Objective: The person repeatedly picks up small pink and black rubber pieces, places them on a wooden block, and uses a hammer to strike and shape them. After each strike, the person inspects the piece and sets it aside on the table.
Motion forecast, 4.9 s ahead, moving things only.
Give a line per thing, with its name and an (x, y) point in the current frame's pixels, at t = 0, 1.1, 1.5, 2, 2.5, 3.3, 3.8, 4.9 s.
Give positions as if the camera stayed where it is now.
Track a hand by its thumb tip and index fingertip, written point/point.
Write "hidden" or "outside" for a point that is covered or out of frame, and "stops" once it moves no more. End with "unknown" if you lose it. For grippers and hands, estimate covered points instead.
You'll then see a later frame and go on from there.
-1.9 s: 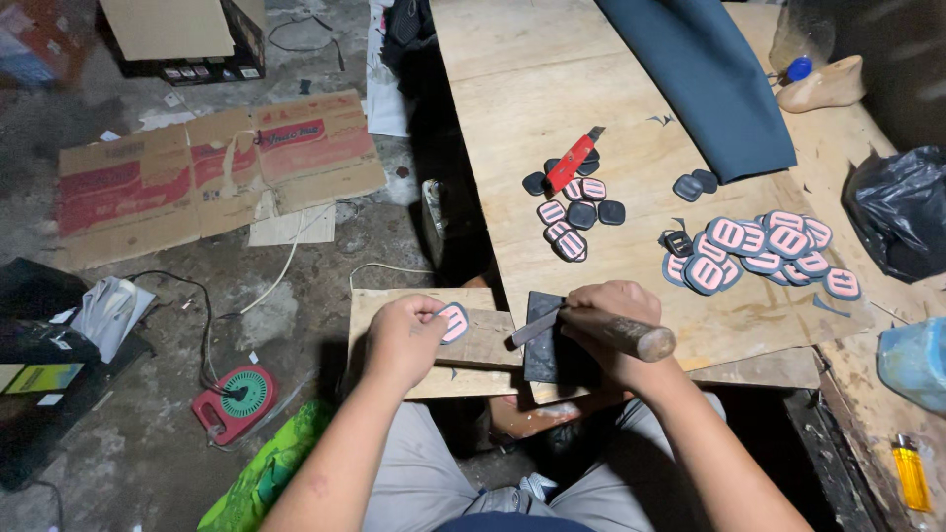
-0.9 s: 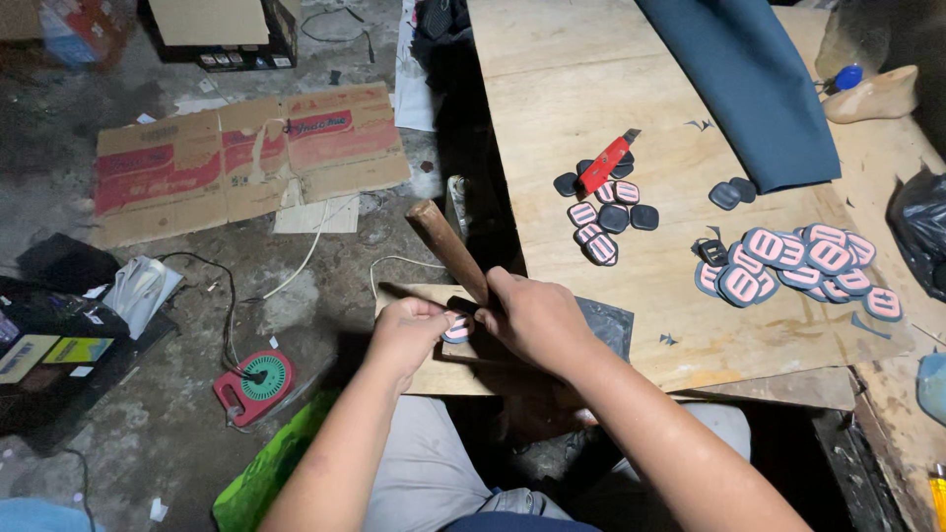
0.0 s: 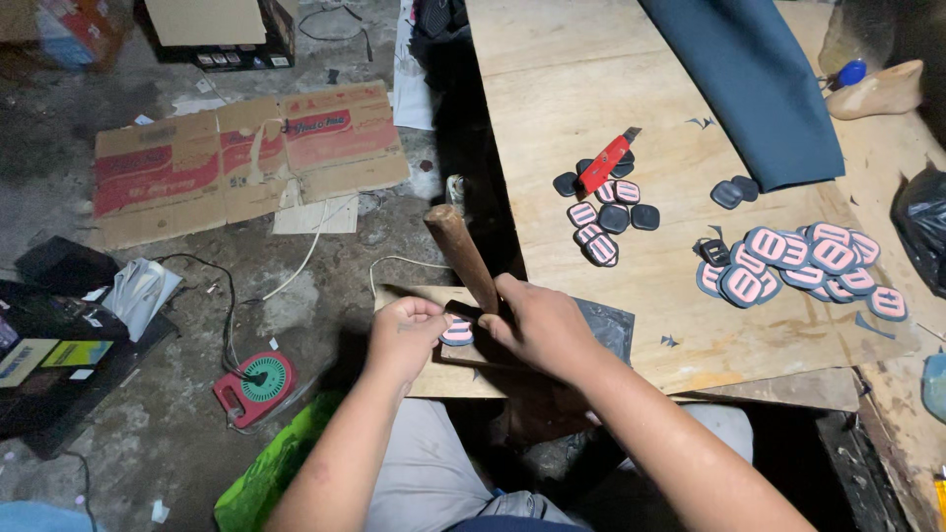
wooden-handled hammer: (471, 270) (455, 260) (453, 264) (463, 263) (471, 269) (463, 263) (460, 269) (468, 269)

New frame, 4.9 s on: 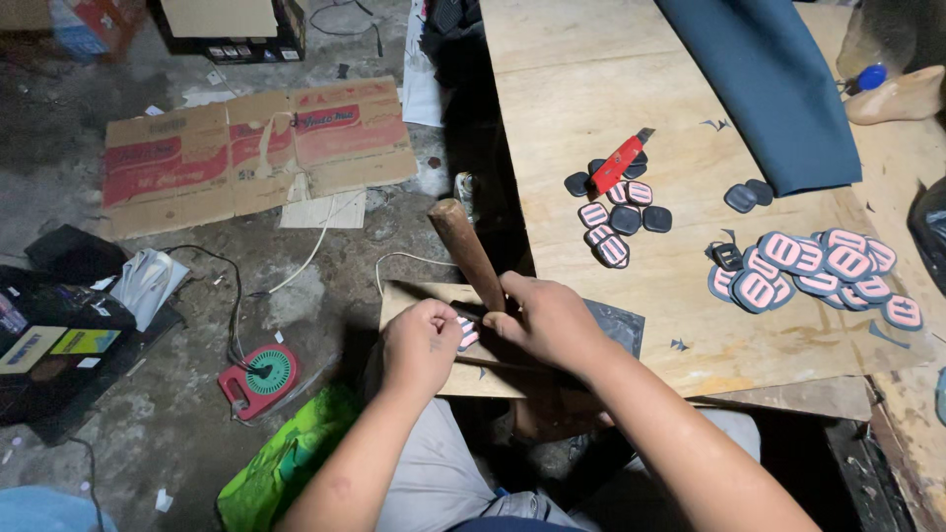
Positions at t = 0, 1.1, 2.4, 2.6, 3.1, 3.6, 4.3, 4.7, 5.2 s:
wooden-handled hammer: (476, 266) (479, 260) (470, 274) (475, 264) (486, 271) (479, 269) (488, 275) (453, 268) (481, 277)

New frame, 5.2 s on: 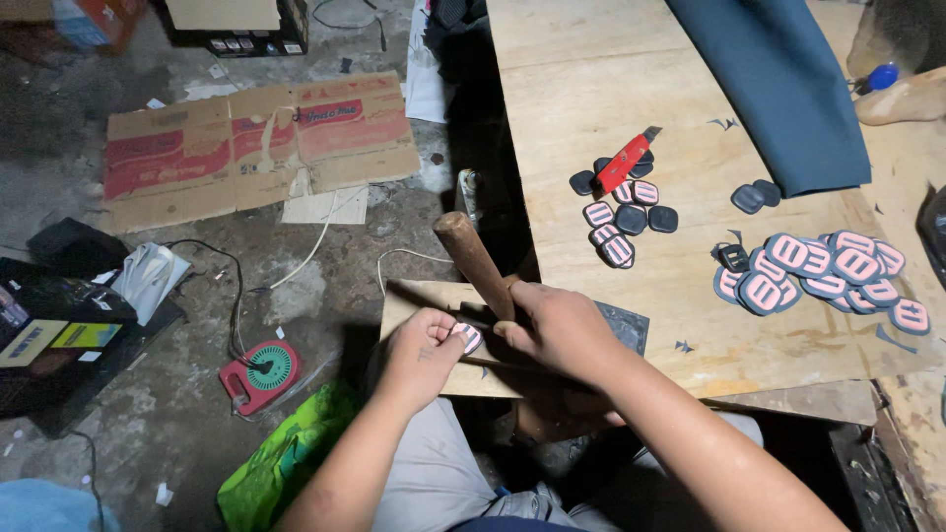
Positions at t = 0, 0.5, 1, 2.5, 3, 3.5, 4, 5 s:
wooden-handled hammer: (483, 275) (477, 266) (474, 282) (472, 273) (457, 279) (466, 273) (594, 297) (533, 350)
left hand: (464, 337)/(457, 330) (451, 323)/(453, 327) (454, 330)/(447, 325) (456, 331)/(453, 325) (457, 332)/(452, 330) (459, 332)/(453, 330) (459, 334)/(448, 322) (478, 354)/(469, 341)
right hand: (499, 331)/(512, 301) (489, 327)/(508, 304) (497, 337)/(505, 304) (498, 331)/(516, 304) (491, 331)/(502, 304) (488, 331)/(503, 306) (548, 317)/(548, 296) (533, 343)/(527, 300)

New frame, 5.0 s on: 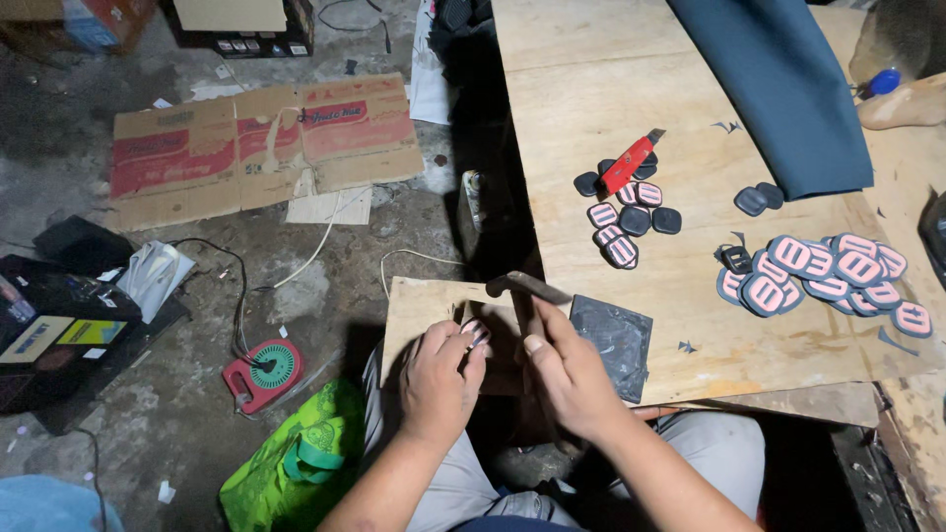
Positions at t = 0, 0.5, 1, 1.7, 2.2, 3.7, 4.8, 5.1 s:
wooden-handled hammer: (535, 347) (535, 363) (541, 368) (538, 375) (545, 395) (635, 413) (667, 406) (661, 356)
pink and black rubber piece: (475, 334) (472, 332) (469, 342) (473, 348) (480, 341) (519, 366) (545, 398) (536, 387)
left hand: (481, 352)/(472, 339) (476, 349)/(459, 353) (469, 361)/(464, 346) (476, 365)/(475, 327) (485, 361)/(472, 321) (528, 372)/(523, 354) (548, 404)/(550, 401) (526, 385)/(531, 375)
right hand: (535, 341)/(529, 298) (524, 362)/(520, 351) (533, 370)/(524, 341) (530, 377)/(528, 340) (530, 398)/(524, 380) (641, 387)/(618, 377) (636, 402)/(623, 380) (642, 367)/(658, 326)

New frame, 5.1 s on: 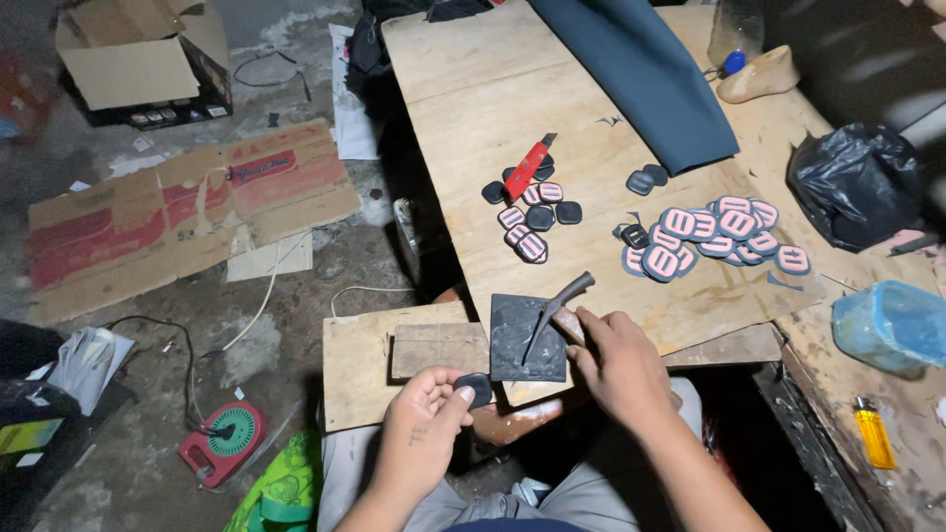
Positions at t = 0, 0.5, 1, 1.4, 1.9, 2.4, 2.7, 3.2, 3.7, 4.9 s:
wooden-handled hammer: (588, 338) (596, 347) (596, 347) (596, 347) (596, 347) (596, 347) (592, 339) (571, 320) (403, 260) (388, 287)
pink and black rubber piece: (473, 390) (515, 386) (608, 246) (626, 186) stops
pink and black rubber piece: (661, 263) (661, 263) (660, 264) (659, 264) (659, 266) (507, 365) (414, 331) (406, 342) (406, 345) (405, 354)
left hand: (467, 391)/(473, 381) (499, 383)/(503, 377) (466, 325)/(457, 332) (464, 327)/(457, 334) (464, 329)/(458, 332) (501, 367)/(507, 349) (411, 326)/(409, 317) (400, 340)/(407, 332) (403, 340)/(405, 330) (399, 344)/(396, 345)
right hand: (573, 352)/(580, 311) (516, 400)/(511, 368) (609, 240)/(609, 237) (655, 270)/(687, 258) (654, 273)/(671, 256) (527, 378)/(532, 351) (611, 381)/(618, 328) (555, 329)/(554, 297) (414, 305)/(439, 277) (420, 329)/(434, 304)

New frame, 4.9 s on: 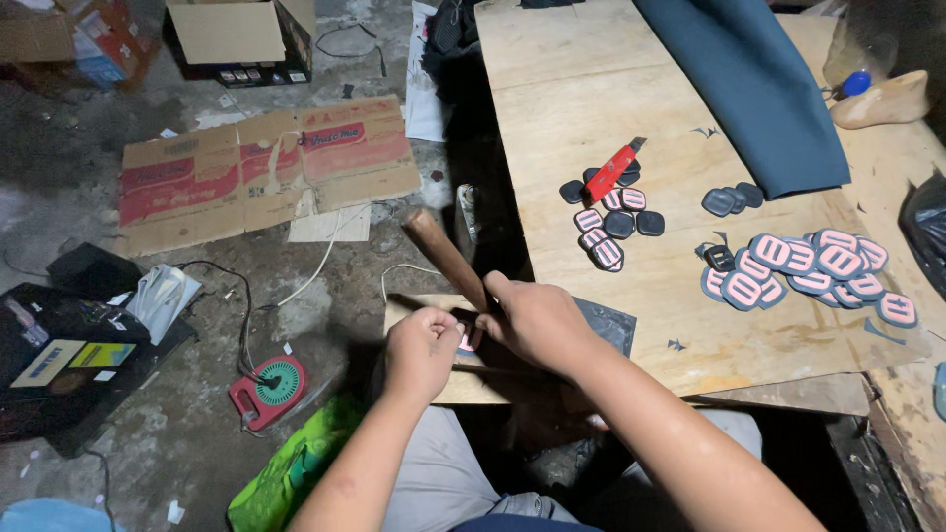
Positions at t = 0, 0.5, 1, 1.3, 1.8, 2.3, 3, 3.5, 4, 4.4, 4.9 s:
wooden-handled hammer: (460, 273) (465, 281) (472, 286) (469, 268) (478, 268) (474, 272) (468, 265) (476, 275) (474, 289) (474, 274) (478, 272)
right hand: (482, 320)/(499, 297) (487, 327)/(507, 305) (494, 333)/(509, 306) (483, 321)/(504, 299) (485, 324)/(508, 302) (486, 327)/(507, 304) (481, 321)/(500, 298) (490, 330)/(507, 305) (500, 337)/(510, 307) (492, 329)/(506, 305) (489, 329)/(508, 307)

